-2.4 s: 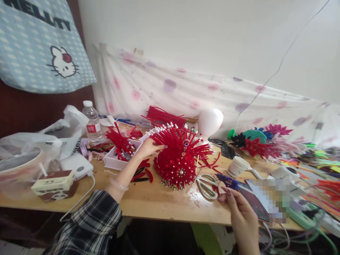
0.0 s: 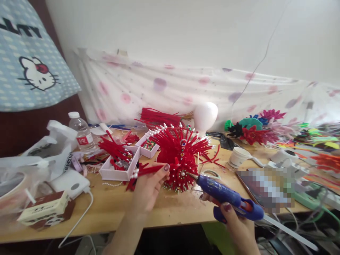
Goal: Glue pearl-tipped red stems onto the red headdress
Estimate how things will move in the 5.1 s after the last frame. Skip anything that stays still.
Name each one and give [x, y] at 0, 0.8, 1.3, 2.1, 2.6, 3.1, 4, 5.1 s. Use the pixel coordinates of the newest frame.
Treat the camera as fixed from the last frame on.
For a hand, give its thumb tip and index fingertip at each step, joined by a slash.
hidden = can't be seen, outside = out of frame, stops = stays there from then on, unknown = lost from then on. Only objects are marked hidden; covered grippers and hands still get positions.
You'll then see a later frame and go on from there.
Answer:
blue hot glue gun: [228, 198] [226, 196] [228, 198] [232, 201] [232, 201] [233, 201] [238, 206] [264, 207]
bunch of pearl-tipped red stems: [149, 170] [159, 178] [164, 179] [169, 182] [171, 182] [175, 184] [181, 186] [143, 167]
left hand: [168, 167]/[164, 165] [177, 175]/[174, 176] [179, 177]/[175, 176] [183, 179]/[178, 179] [183, 181]/[180, 182] [188, 183]/[184, 183] [193, 186]/[190, 188] [162, 164]/[157, 162]
right hand: [220, 197]/[209, 199] [218, 196]/[215, 206] [221, 198]/[212, 204] [229, 202]/[215, 201] [228, 200]/[216, 199] [228, 201]/[218, 205] [231, 205]/[217, 210] [252, 198]/[240, 199]

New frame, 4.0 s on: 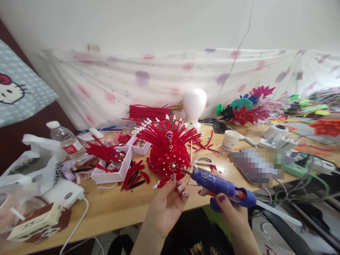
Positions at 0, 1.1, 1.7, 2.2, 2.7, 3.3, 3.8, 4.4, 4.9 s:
blue hot glue gun: [222, 189] [250, 185] [234, 169] [235, 169] [233, 168] [230, 166] [229, 169] stops
bunch of pearl-tipped red stems: [167, 179] [130, 166] [136, 143] [140, 140] [143, 140] stops
left hand: [177, 177]/[177, 179] [149, 160]/[145, 158] [149, 146]/[146, 147] [153, 146]/[150, 145] [153, 145]/[152, 139] [154, 145]/[152, 140] [154, 145]/[152, 138] stops
right hand: [215, 189]/[204, 196] [238, 179]/[229, 181] [229, 164]/[225, 169] [228, 165]/[227, 167] [226, 165]/[226, 166] [224, 165]/[224, 166] [224, 165]/[223, 166] [220, 164]/[221, 165] [223, 164]/[219, 166]

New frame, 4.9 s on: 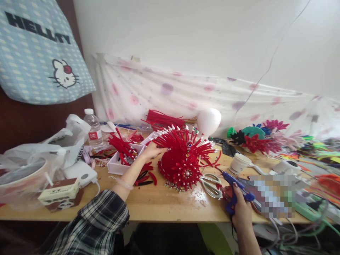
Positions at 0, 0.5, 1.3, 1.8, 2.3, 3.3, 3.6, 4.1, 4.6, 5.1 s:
red beaded headdress: [181, 159] [181, 159] [181, 159] [181, 159] [182, 159] [182, 158] [183, 158] [182, 158] [182, 160] [186, 170]
bunch of pearl-tipped red stems: [160, 142] [160, 143] [159, 143] [159, 144] [160, 144] [162, 144] [161, 144] [160, 143] [164, 145] [179, 164]
left hand: [170, 150]/[169, 144] [170, 150]/[168, 147] [170, 151]/[167, 149] [170, 151]/[166, 149] [171, 150]/[169, 146] [171, 150]/[170, 146] [170, 149]/[167, 148] [169, 148]/[166, 149] [174, 152]/[173, 148] [185, 161]/[187, 161]
right hand: [233, 184]/[227, 186] [228, 179]/[230, 187] [198, 170]/[208, 163] [194, 172]/[200, 160] [191, 172]/[197, 160] [186, 172]/[192, 163] [188, 174]/[194, 162] [189, 174]/[193, 165] [191, 173]/[198, 160] [198, 178]/[199, 168]

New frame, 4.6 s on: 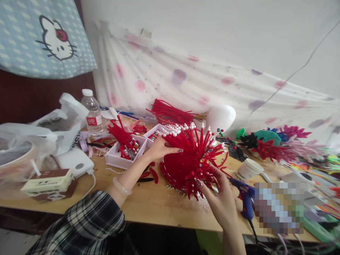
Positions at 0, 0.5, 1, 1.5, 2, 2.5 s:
red beaded headdress: [189, 160] [197, 173] [201, 176] [198, 178] [196, 183] [197, 184]
bunch of pearl-tipped red stems: [171, 142] [189, 167] [220, 200] [211, 206] [212, 222] [214, 219]
left hand: [181, 151]/[181, 146] [196, 165]/[199, 166] [208, 188]/[212, 193] [206, 188]/[209, 193] [205, 198]/[209, 193] [183, 191]/[188, 179]
right hand: [199, 178]/[209, 163] [211, 188]/[214, 177] [212, 195]/[222, 184] [221, 210]/[239, 197] [203, 219]/[217, 202] [208, 207]/[215, 204]

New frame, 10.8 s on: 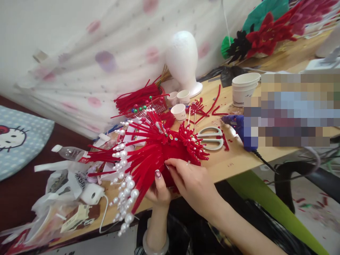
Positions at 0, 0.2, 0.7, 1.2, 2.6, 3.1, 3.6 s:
red beaded headdress: [161, 153] [162, 153] [161, 154] [164, 154] [164, 157] stops
bunch of pearl-tipped red stems: [140, 193] [138, 193] [138, 191] [140, 188] [143, 190] [142, 187] [144, 187]
right hand: [172, 167]/[166, 165] [173, 168]/[168, 167] [186, 175]/[180, 173] [232, 156]/[230, 147] [242, 172]/[236, 163] unknown

